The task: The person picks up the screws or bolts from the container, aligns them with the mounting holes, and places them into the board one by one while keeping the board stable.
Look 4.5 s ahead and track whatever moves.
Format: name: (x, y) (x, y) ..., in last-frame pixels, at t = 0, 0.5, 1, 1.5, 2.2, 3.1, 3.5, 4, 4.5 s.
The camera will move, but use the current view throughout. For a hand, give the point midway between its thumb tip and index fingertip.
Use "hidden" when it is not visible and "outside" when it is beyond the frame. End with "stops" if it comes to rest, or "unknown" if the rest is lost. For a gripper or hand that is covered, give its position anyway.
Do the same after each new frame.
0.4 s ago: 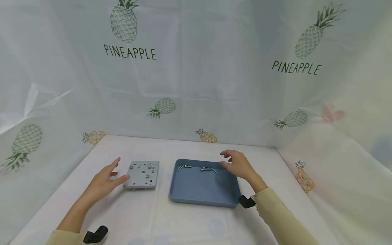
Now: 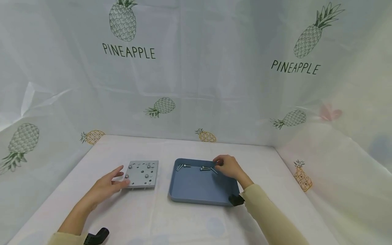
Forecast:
slim silver bolt: (214, 171) (213, 170) (212, 171) (212, 172) (194, 162) (153, 156) (143, 156) (134, 158) (134, 160)
right hand: (216, 166) (215, 170) (214, 173) (214, 174) (194, 164) (152, 157) (141, 156) (132, 159) (132, 160)

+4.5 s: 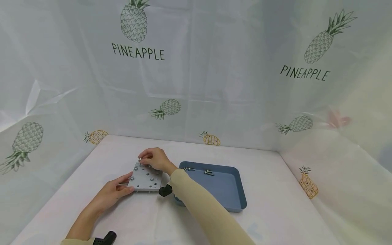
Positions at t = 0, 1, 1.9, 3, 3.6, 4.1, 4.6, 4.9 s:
thick silver bolt: (209, 174) (209, 174) (209, 174) (207, 175) (207, 175) (201, 167) (188, 160) (176, 158)
right hand: (138, 162) (143, 160) (204, 168) (208, 178) (208, 178) (200, 169) (187, 161) (175, 157)

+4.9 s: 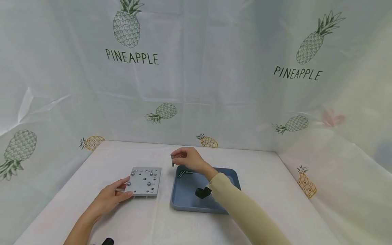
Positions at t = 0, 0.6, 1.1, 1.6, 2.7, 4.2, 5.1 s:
thick silver bolt: (173, 161) (155, 161) (148, 165) (146, 167) (146, 170) stops
right hand: (171, 161) (153, 160) (146, 165) (144, 167) (162, 162) (208, 180) (206, 182)

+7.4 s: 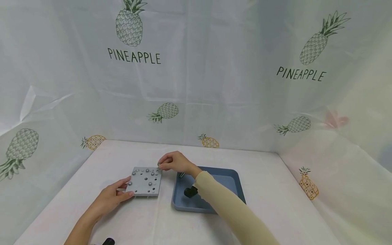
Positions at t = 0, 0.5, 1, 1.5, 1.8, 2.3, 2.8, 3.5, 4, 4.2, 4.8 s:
right hand: (158, 168) (156, 170) (156, 172) (157, 172) (164, 167) (188, 172) (189, 178) (193, 179) stops

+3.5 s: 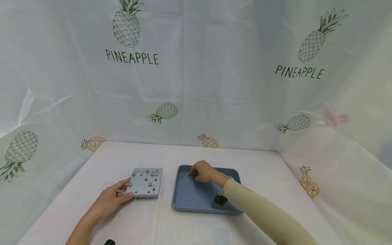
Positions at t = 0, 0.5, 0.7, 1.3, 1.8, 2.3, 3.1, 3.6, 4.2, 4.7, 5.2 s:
silver socket-head bolt: (192, 176) (194, 177) (194, 178) (192, 178) (187, 174) (178, 173) (157, 175) (156, 177) stops
right hand: (193, 179) (195, 181) (196, 181) (193, 180) (188, 177) (177, 177) (155, 178) (154, 179) (153, 181) (163, 176) (183, 172)

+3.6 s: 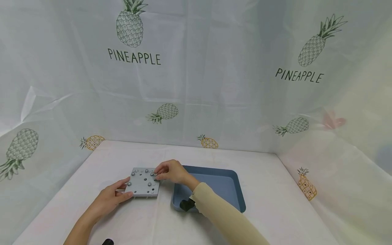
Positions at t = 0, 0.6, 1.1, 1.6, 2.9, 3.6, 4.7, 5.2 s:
slim silver bolt: (183, 175) (183, 175) (183, 175) (183, 175) (184, 181) (184, 181) (184, 180) (177, 179)
right hand: (154, 179) (153, 181) (163, 176) (183, 172) (188, 183) (187, 182) (185, 180) (177, 180)

